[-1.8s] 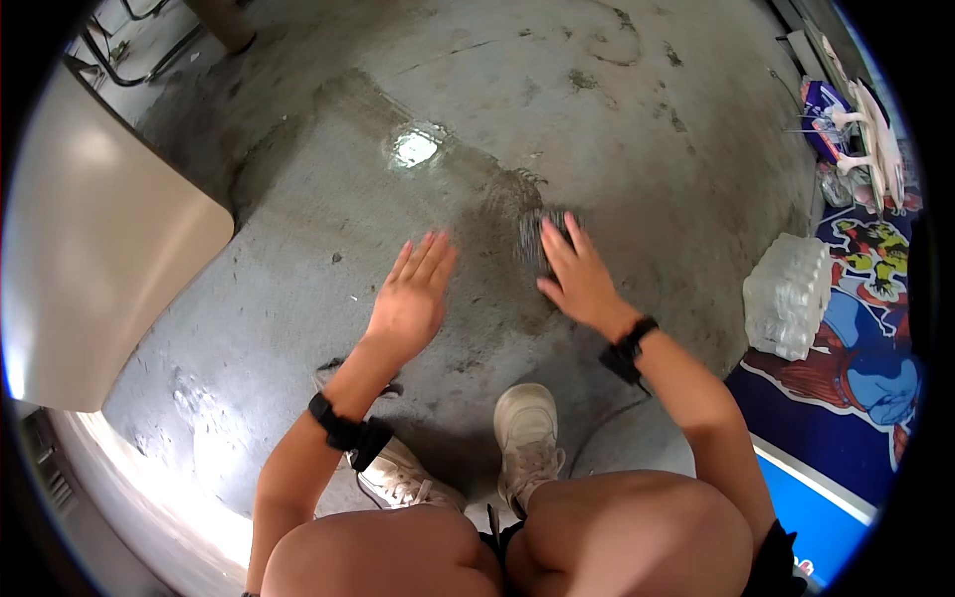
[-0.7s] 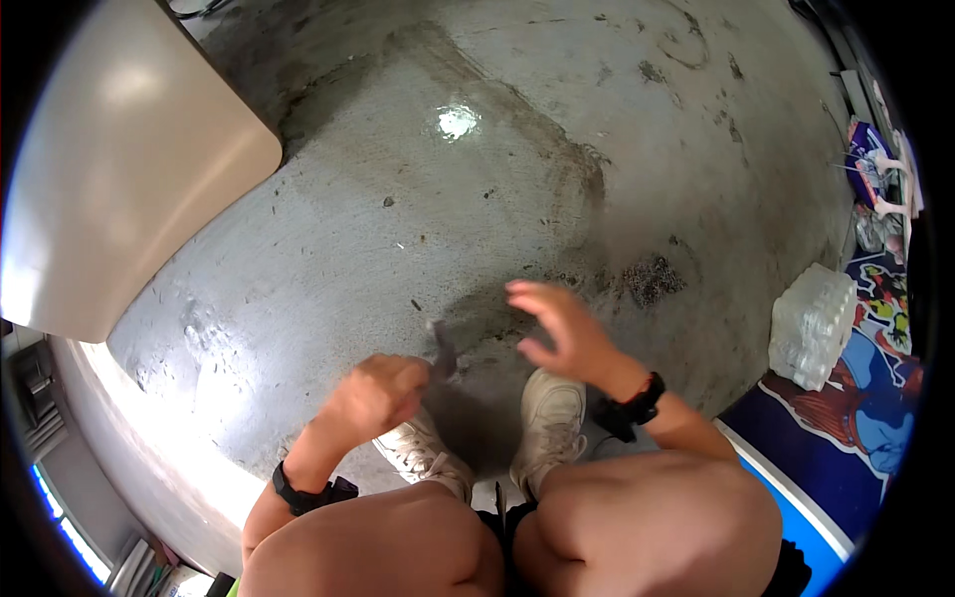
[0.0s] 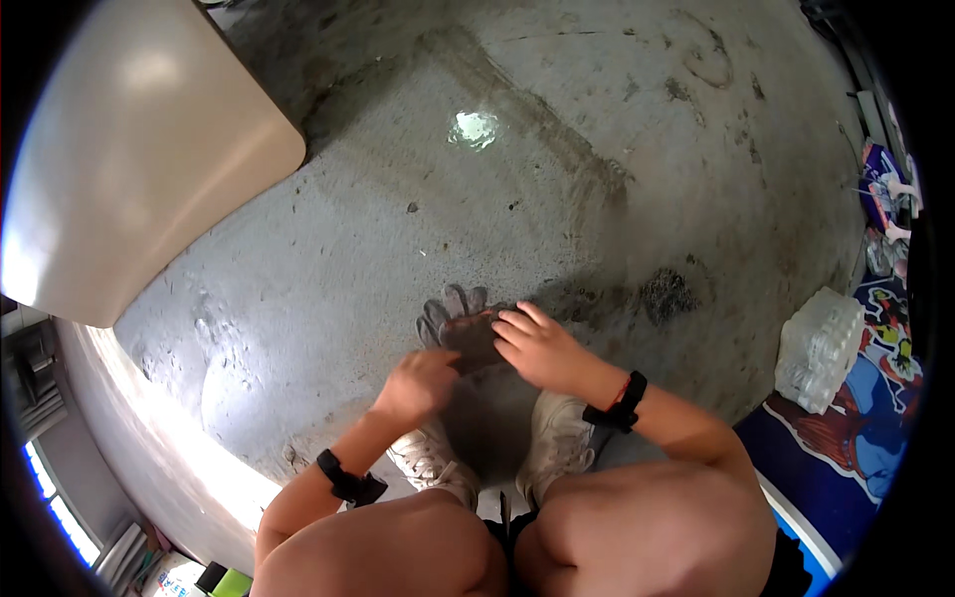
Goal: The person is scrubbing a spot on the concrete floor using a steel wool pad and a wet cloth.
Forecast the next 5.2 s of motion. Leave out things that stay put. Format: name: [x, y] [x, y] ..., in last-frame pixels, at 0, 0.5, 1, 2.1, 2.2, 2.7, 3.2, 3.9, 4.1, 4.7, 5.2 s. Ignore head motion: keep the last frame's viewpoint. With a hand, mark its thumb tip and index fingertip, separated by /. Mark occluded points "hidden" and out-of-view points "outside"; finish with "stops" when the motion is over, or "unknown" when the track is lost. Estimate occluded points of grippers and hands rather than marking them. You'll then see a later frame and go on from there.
wet gray cloth glove: [467, 330] [483, 320] [618, 299] [510, 235] [562, 223] [554, 260] [411, 240] [588, 266] [543, 246] [501, 233] [496, 223]
left hand: [445, 379]/[451, 369] [479, 402]/[481, 342] [588, 365]/[614, 316] [496, 322]/[502, 260] [546, 305]/[553, 245] [539, 338]/[542, 278] [423, 318]/[411, 257] [562, 339]/[579, 286] [515, 326]/[528, 270] [477, 272]/[481, 244] [477, 227]/[472, 214]
right hand: [510, 356]/[497, 336] [497, 392]/[486, 332] [599, 372]/[620, 311] [511, 323]/[511, 247] [551, 307]/[561, 235] [540, 336]/[555, 267] [433, 318]/[414, 244] [567, 343]/[591, 277] [531, 330]/[539, 257] [531, 266]/[525, 243] [523, 225]/[518, 199]

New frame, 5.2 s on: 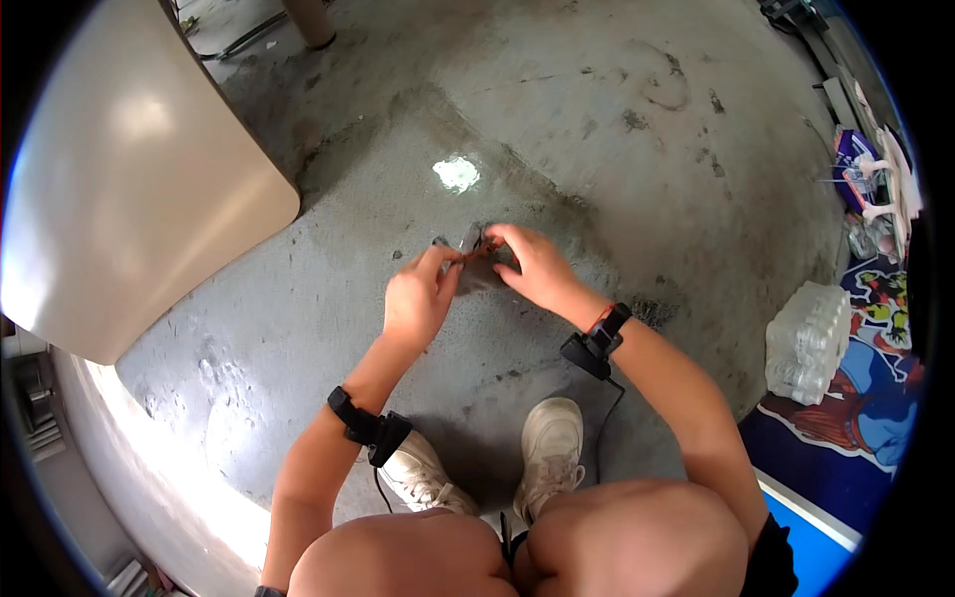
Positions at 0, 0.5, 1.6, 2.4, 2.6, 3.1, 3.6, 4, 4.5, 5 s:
wet gray cloth glove: [473, 263] [464, 261] [511, 334] [489, 289] [452, 253] [369, 152] [391, 180] [381, 284] [347, 196] [349, 158]
left hand: [456, 268]/[451, 257] [442, 249]/[432, 220] [471, 351]/[479, 337] [487, 361]/[486, 303] [454, 320]/[449, 263] [396, 191]/[376, 151] [407, 234]/[388, 189] [404, 345]/[374, 302] [376, 245]/[343, 210] [374, 182]/[338, 167]
right hand: [498, 263]/[492, 240] [480, 254]/[465, 224] [564, 331]/[566, 323] [508, 356]/[503, 292] [481, 319]/[467, 251] [406, 187]/[389, 140] [418, 222]/[397, 168] [417, 334]/[395, 278] [381, 218]/[351, 192] [371, 173]/[343, 149]

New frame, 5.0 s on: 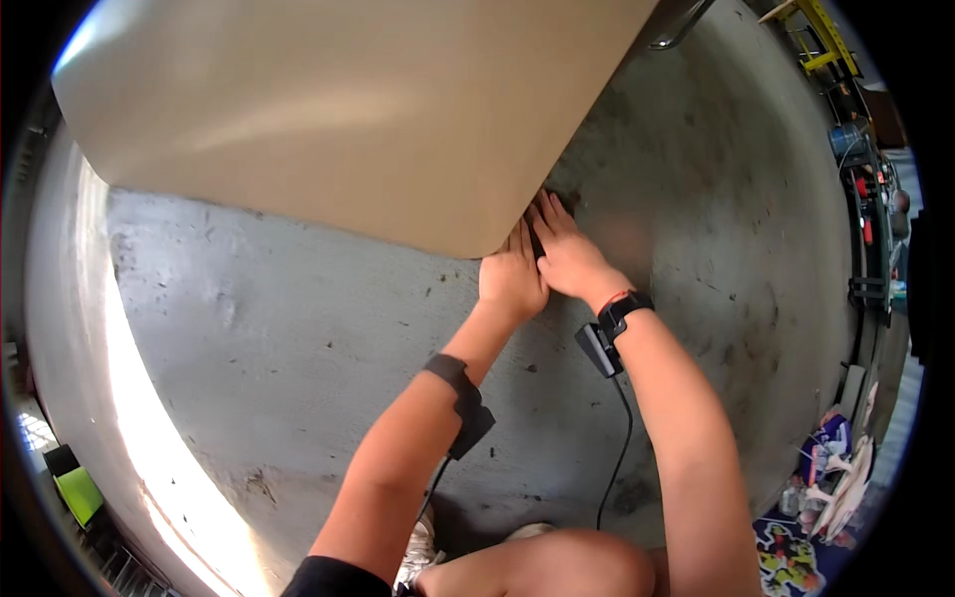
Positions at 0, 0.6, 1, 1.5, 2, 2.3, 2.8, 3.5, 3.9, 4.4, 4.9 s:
wet gray cloth glove: [537, 221] [445, 295] [501, 268] [511, 220] [464, 275] [438, 295] [426, 270] [588, 384] [522, 409] [545, 419] [593, 412]
left hand: [545, 267]/[519, 218] [439, 365]/[426, 313] [509, 336]/[498, 284] [528, 300]/[514, 244] [478, 367]/[469, 313] [425, 394]/[417, 342] [434, 311]/[405, 259] [560, 417]/[571, 381] [475, 408]/[477, 395] [514, 429]/[527, 416] [549, 408]/[563, 390]
right hand: [546, 254]/[536, 205] [460, 351]/[453, 308] [511, 297]/[511, 262] [513, 242]/[508, 207] [493, 283]/[475, 254] [466, 317]/[442, 283] [447, 308]/[438, 269] [585, 432]/[591, 402] [565, 404]/[571, 397] [562, 410]/[561, 402] [628, 406]/[630, 398]

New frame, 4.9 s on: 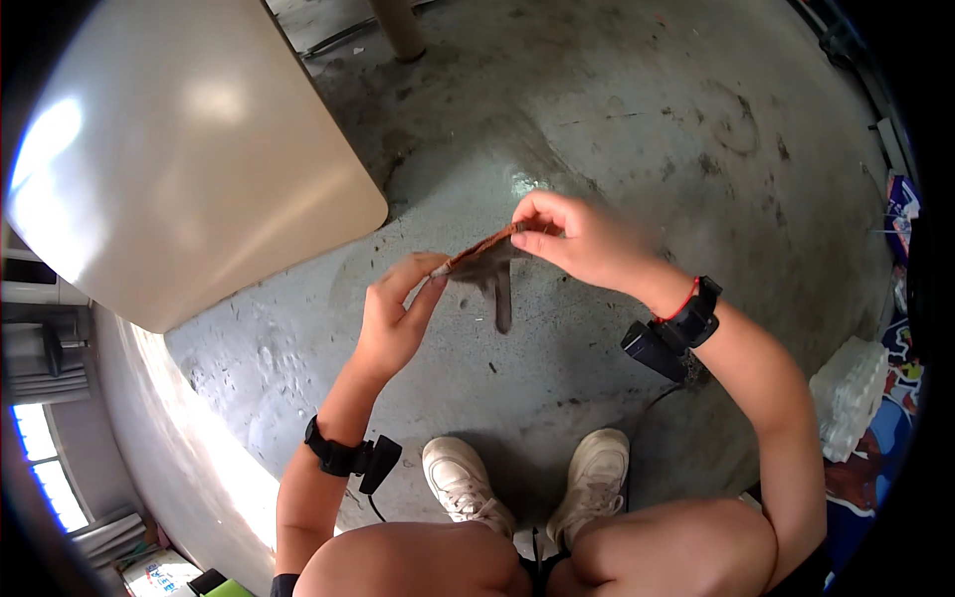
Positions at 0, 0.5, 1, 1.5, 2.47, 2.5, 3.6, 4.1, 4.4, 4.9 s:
wet gray cloth glove: [489, 266] [515, 308] [513, 280] [426, 303] [353, 268] [358, 264] [598, 262] [397, 311] [487, 301] [625, 356]
left hand: [444, 280]/[447, 259] [494, 354]/[507, 342] [499, 324]/[502, 298] [395, 319]/[391, 301] [364, 294]/[340, 267] [370, 287]/[346, 260] [597, 295]/[590, 252] [416, 333]/[381, 302] [505, 334]/[477, 294] [615, 396]/[625, 355]
right hand: [517, 242]/[522, 236] [554, 349]/[553, 341] [547, 312]/[539, 290] [457, 278]/[453, 271] [375, 317]/[356, 279] [381, 310]/[361, 270] [588, 326]/[597, 267] [426, 361]/[400, 310] [513, 363]/[497, 309] [613, 417]/[630, 367]

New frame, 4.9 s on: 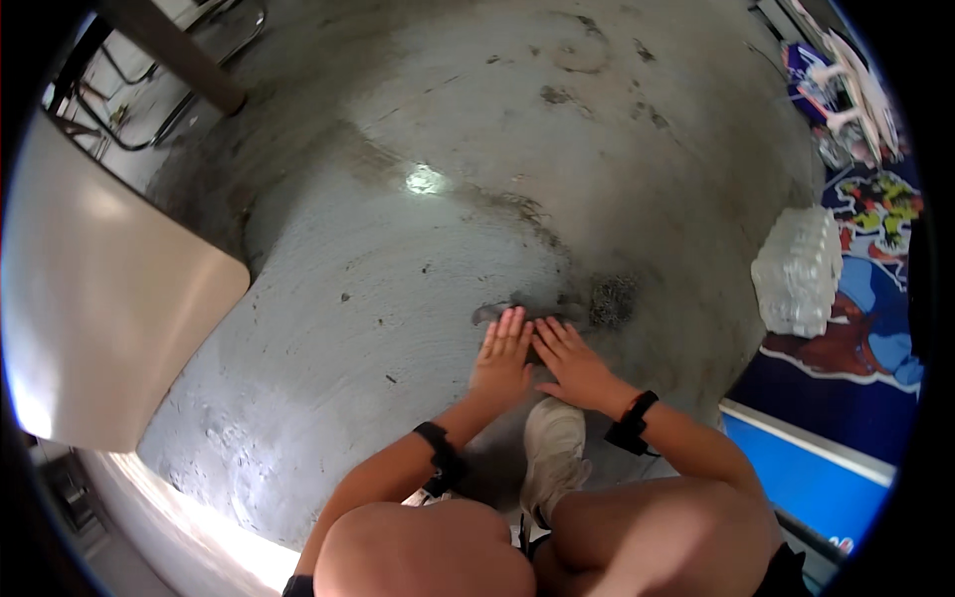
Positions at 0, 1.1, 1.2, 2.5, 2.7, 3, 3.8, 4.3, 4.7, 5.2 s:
wet gray cloth glove: [527, 319] [502, 320] [520, 322] [442, 193] [384, 190] [343, 150] [462, 222] [385, 190] [349, 139] [355, 138]
left hand: [533, 362]/[527, 318] [496, 381]/[498, 335] [520, 380]/[524, 333] [467, 255]/[444, 216] [395, 242]/[381, 203] [355, 195]/[343, 160] [473, 284]/[465, 237] [393, 239]/[381, 199] [354, 176]/[342, 142] [372, 175]/[355, 142]
right hand: [538, 384]/[535, 330] [520, 351]/[521, 337] [541, 357]/[542, 339] [471, 255]/[439, 213] [417, 245]/[378, 203] [377, 183]/[339, 156] [496, 271]/[465, 232] [406, 251]/[386, 192] [363, 182]/[348, 137] [387, 173]/[363, 136]

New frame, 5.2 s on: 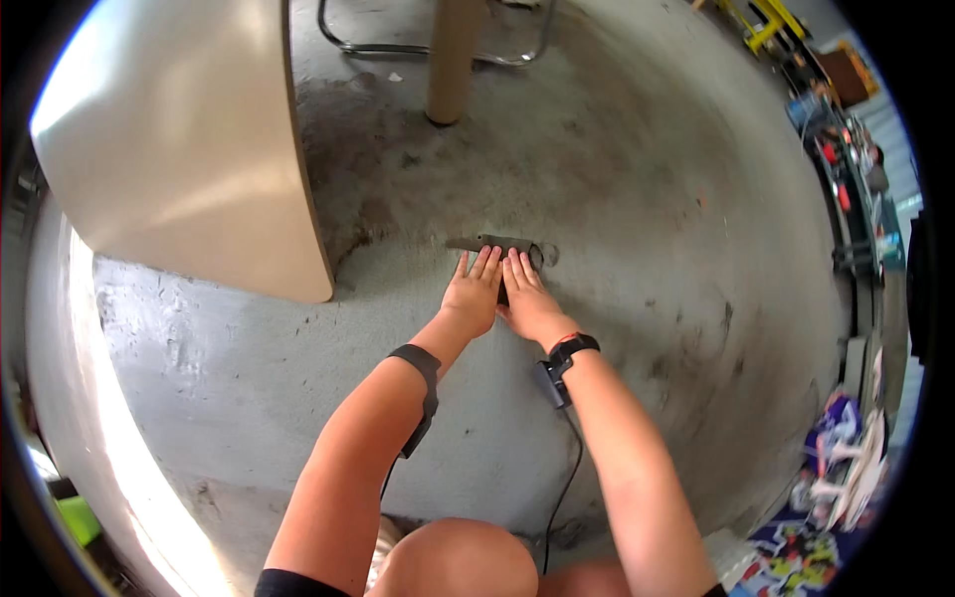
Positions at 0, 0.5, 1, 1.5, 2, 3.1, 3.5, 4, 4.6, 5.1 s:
steel wool pad: [569, 533] [569, 533] [569, 533] [569, 533] [569, 533] [585, 509] [579, 485] [568, 490] [575, 465] [580, 501]
wet gray cloth glove: [503, 254] [564, 440] [552, 443] [547, 457] [549, 416] [505, 468] [493, 473] [499, 483] stops
left hand: [490, 301]/[501, 259] [529, 477]/[552, 447] [516, 478]/[542, 451] [517, 493]/[540, 467] [517, 446]/[538, 418] [485, 506]/[504, 473] [481, 507]/[504, 483] [487, 514]/[516, 502] [407, 512]/[428, 499] [516, 515]/[551, 503]
right hand: [501, 309]/[511, 260] [530, 492]/[558, 453] [526, 495]/[554, 456] [518, 506]/[548, 472] [522, 458]/[548, 421] [545, 522]/[572, 497] [537, 510]/[559, 480] [540, 500]/[558, 476] [560, 467]/[577, 447] [550, 512]/[572, 488]

